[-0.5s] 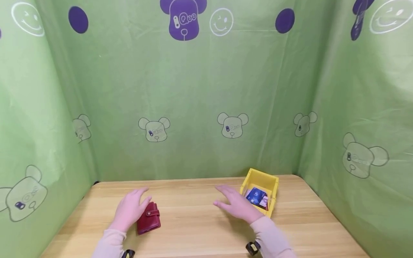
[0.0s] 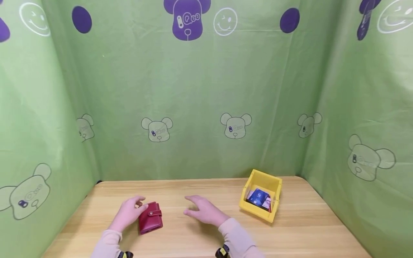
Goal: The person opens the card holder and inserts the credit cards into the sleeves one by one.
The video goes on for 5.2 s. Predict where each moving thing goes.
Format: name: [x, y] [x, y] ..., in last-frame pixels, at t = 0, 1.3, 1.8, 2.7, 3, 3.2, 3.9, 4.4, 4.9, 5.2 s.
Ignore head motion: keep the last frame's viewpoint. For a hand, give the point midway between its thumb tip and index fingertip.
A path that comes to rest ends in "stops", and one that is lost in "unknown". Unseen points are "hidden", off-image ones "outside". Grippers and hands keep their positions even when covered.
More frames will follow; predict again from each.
red card holder: [150, 218] [152, 218] [164, 219] [200, 223] [210, 225] stops
left hand: [157, 201] [154, 212] [166, 212] [202, 213] [211, 215] [212, 214] [213, 225] stops
right hand: [195, 202] [172, 220] [185, 222] [222, 230] [230, 232] [230, 225] [221, 223] [223, 222] [232, 218] [241, 217]

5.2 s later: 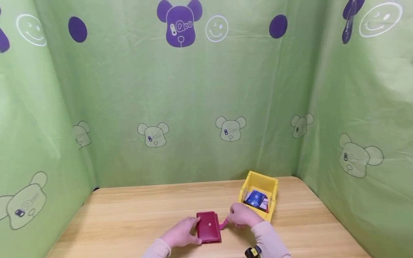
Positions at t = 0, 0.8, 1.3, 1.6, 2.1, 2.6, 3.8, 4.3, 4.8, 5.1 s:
red card holder: [208, 227] [209, 227] [211, 227] [212, 228] [207, 227] [198, 228] stops
left hand: [211, 228] [211, 227] [221, 224] [225, 222] [207, 217] [191, 223] [190, 227] stops
right hand: [239, 218] [228, 224] [227, 226] [227, 225] [227, 225] [227, 225] [242, 197] [260, 179] [265, 179] [265, 179]

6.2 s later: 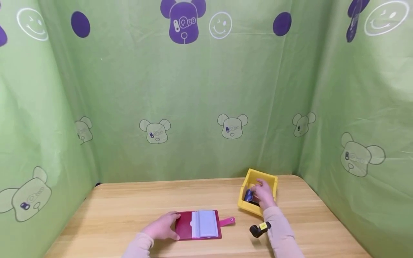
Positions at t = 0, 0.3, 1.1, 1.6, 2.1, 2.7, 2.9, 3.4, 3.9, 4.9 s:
blue credit card: [249, 196] [249, 195] [252, 189] [249, 188] [229, 192] [209, 204] [207, 206] [203, 206] [189, 212] [193, 222]
left hand: [190, 224] [191, 224] [191, 224] [193, 220] [204, 202] [211, 201] [211, 202] [207, 202] [193, 206] [197, 216]
right hand: [263, 184] [260, 187] [265, 183] [263, 184] [242, 187] [223, 198] [221, 200] [220, 198] [225, 217] [228, 222]

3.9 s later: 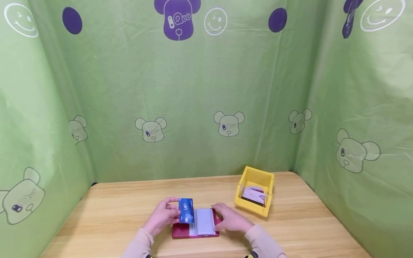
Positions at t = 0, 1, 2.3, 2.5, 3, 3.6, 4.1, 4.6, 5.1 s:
blue credit card: [187, 211] [190, 220] [200, 221] [202, 221] [204, 221] [204, 221] [205, 217] [194, 219] [185, 221]
left hand: [190, 204] [194, 214] [204, 214] [206, 214] [207, 215] [214, 216] [218, 218] [204, 214] [190, 214]

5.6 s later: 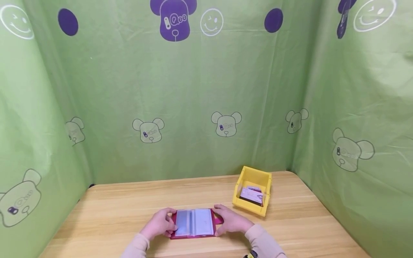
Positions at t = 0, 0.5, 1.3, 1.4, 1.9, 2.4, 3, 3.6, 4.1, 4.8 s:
pale lilac credit card: [252, 195] [252, 195] [252, 195] [252, 195] [252, 195] [245, 193] [244, 193] [248, 192] [251, 188] [239, 189]

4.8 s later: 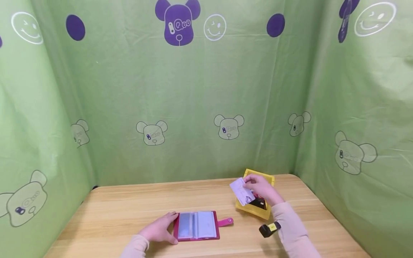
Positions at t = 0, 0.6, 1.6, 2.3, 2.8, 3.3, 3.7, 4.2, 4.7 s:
pale lilac credit card: [242, 191] [226, 203] [202, 219] [200, 220] [197, 222] [194, 222] [194, 222] [192, 222] [190, 223]
right hand: [253, 184] [237, 195] [214, 210] [212, 213] [210, 214] [208, 215] [208, 214] [207, 215] [205, 214]

